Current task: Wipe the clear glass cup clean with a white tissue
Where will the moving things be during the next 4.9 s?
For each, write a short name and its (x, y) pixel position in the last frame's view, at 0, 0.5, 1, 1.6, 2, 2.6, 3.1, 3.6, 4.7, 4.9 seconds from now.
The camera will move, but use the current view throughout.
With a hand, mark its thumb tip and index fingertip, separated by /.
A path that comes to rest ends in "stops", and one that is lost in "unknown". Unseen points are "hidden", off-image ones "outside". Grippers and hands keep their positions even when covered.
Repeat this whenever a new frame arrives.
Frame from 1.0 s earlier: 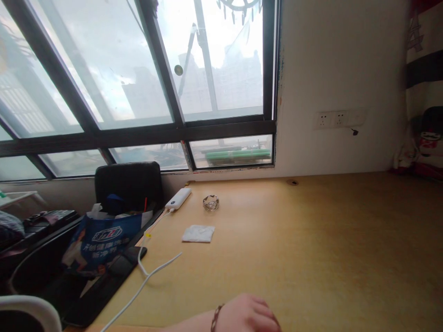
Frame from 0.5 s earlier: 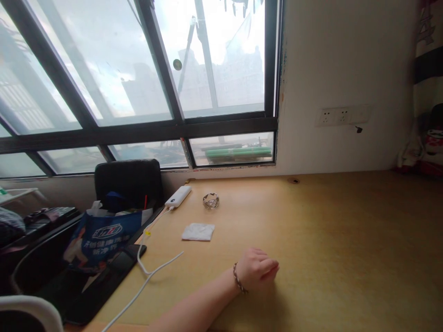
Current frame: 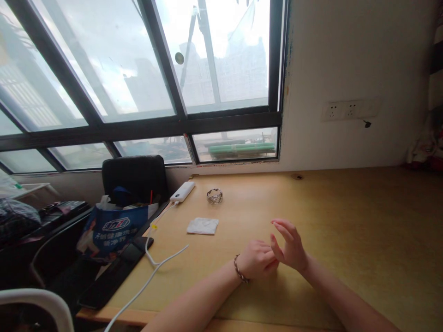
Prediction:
white tissue: (203, 226) (203, 226) (240, 212) (273, 246) (273, 243) (257, 221) (265, 227) (267, 226) (274, 223) (273, 219)
clear glass cup: (215, 196) (215, 196) (215, 196) (215, 196) (215, 196) (215, 196) (215, 196) (215, 196) (225, 195) (256, 205)
left hand: (279, 261)/(275, 262) (263, 235)/(261, 222) (260, 231)/(257, 218) (271, 253)/(266, 237) (271, 253)/(264, 238) (255, 220)/(259, 225) (260, 225)/(262, 223) (262, 230)/(263, 220) (228, 204)/(226, 200) (256, 217)/(255, 211)
right hand: (275, 238)/(272, 227) (273, 229)/(267, 226) (272, 228)/(267, 227) (276, 223)/(272, 221) (284, 216)/(282, 214) (271, 221)/(266, 221) (271, 223)/(267, 225) (272, 222)/(268, 222) (279, 216)/(276, 219) (279, 214)/(274, 212)

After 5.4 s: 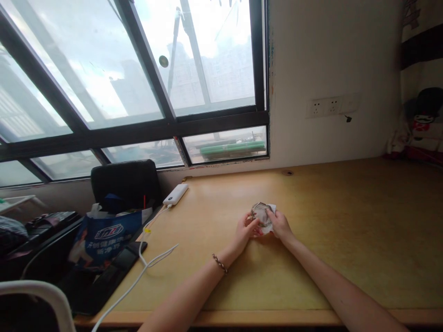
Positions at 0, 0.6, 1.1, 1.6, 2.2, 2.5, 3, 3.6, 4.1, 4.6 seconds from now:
white tissue: (265, 219) (265, 217) (267, 216) (266, 223) (264, 231) (266, 221) (265, 218) (264, 221) (265, 221) (264, 226)
clear glass cup: (260, 214) (250, 212) (256, 219) (258, 219) (254, 227) (258, 218) (250, 213) (253, 215) (255, 221) (255, 226)
left hand: (258, 220)/(256, 215) (255, 219)/(251, 217) (259, 223)/(256, 222) (264, 228)/(258, 220) (252, 218)/(256, 223) (264, 232)/(263, 219) (251, 217)/(255, 211) (260, 227)/(260, 215) (258, 225)/(262, 220) (256, 226)/(262, 230)
right hand: (267, 210)/(265, 215) (267, 211)/(264, 209) (266, 214)/(264, 213) (264, 219)/(265, 225) (259, 220)/(261, 229) (266, 214)/(264, 223) (269, 209)/(265, 214) (263, 214)/(258, 217) (264, 217)/(263, 218) (264, 219)/(263, 222)

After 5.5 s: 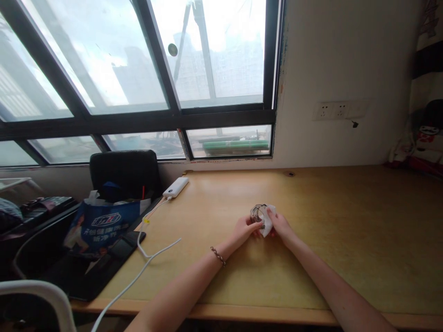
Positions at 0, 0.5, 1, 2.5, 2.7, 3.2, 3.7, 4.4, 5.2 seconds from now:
left hand: (263, 223)/(263, 222) (265, 228)/(265, 223) (260, 223)/(262, 230) (255, 217)/(261, 227) (264, 230)/(266, 229) (257, 218)/(265, 222) (254, 215)/(262, 224) (263, 228)/(264, 228) (265, 227)/(265, 212)
right hand: (267, 209)/(264, 220) (264, 219)/(263, 220) (266, 218)/(265, 220) (267, 217)/(266, 223) (269, 212)/(268, 224) (262, 218)/(264, 222) (269, 217)/(267, 218) (265, 219)/(268, 222) (273, 216)/(270, 215)

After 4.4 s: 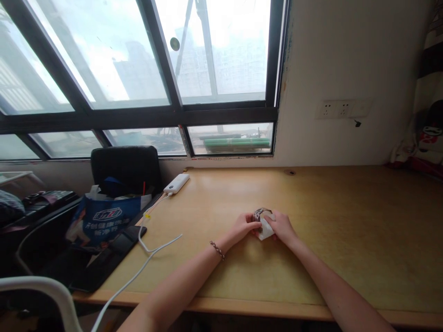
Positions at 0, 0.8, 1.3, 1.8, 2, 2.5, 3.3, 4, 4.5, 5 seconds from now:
white tissue: (266, 227) (269, 225) (268, 224) (271, 218) (268, 221) (271, 221) (271, 222) (266, 212) (262, 227) (265, 217)
clear glass cup: (263, 219) (265, 214) (265, 213) (264, 216) (264, 214) (264, 216) (270, 220) (272, 222) hidden hidden
left hand: (263, 224)/(264, 225) (265, 224)/(265, 209) (264, 226)/(258, 214) (266, 228)/(263, 215) (266, 228)/(261, 215) (264, 223)/(260, 217) (257, 211)/(274, 221) (258, 215)/(268, 217) (261, 220)/(268, 217) (265, 224)/(270, 219)
right hand: (265, 216)/(268, 220) (273, 213)/(270, 213) (269, 209)/(266, 217) (276, 213)/(275, 213) (271, 212)/(269, 211) (273, 214)/(271, 211) (271, 216)/(267, 209) (275, 206)/(270, 210) unknown

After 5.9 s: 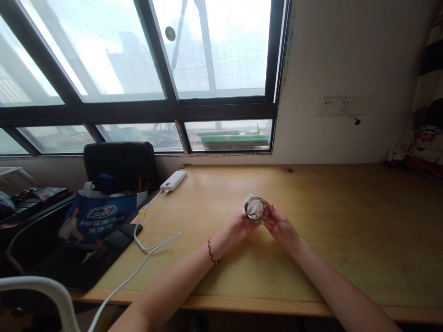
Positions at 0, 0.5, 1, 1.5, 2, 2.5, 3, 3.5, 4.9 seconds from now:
white tissue: (252, 206) (248, 205) (254, 209) (254, 214) (252, 212) (254, 211) (259, 210) (262, 206) (264, 213)
clear glass cup: (256, 209) (265, 206) (260, 215) (258, 222) (261, 213) (265, 210) (270, 205) (271, 205) (267, 210)
left hand: (254, 211)/(259, 207) (251, 210)/(252, 202) (255, 219)/(260, 203) (253, 209)/(259, 207) (252, 208)/(259, 206) (256, 215)/(261, 207) (257, 222)/(265, 210) (256, 223)/(268, 211) (256, 225)/(269, 216)
right hand: (270, 206)/(267, 209) (275, 203)/(275, 203) (269, 206)/(268, 209) (264, 211)/(261, 216) (271, 205)/(268, 206) (274, 203)/(272, 203) (280, 200)/(280, 202) (280, 200)/(280, 202) (276, 203)/(278, 206)

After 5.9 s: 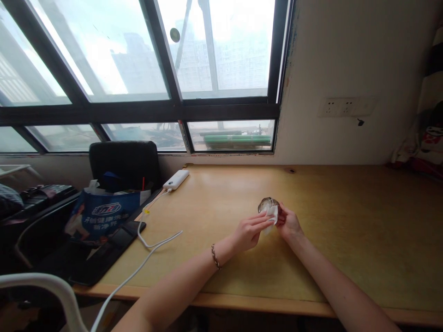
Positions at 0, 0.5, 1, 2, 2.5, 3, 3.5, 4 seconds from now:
white tissue: (271, 216) (260, 216) (258, 213) (259, 212) (258, 213) (262, 215) (265, 214) (260, 213)
clear glass cup: (269, 210) (275, 202) (260, 210) (262, 214) (261, 212) (264, 213) stops
left hand: (262, 228)/(276, 222) (259, 215)/(263, 209) (250, 204)/(259, 203) (274, 244)/(270, 216) (259, 220)/(259, 222) (262, 227)/(269, 225) (272, 235)/(271, 215) (270, 232)/(267, 225)
right hand: (278, 204)/(280, 207) (283, 199)/(281, 203) (256, 221)/(266, 201) (263, 224)/(264, 202) (263, 218)/(264, 199) (275, 203)/(261, 205) stops

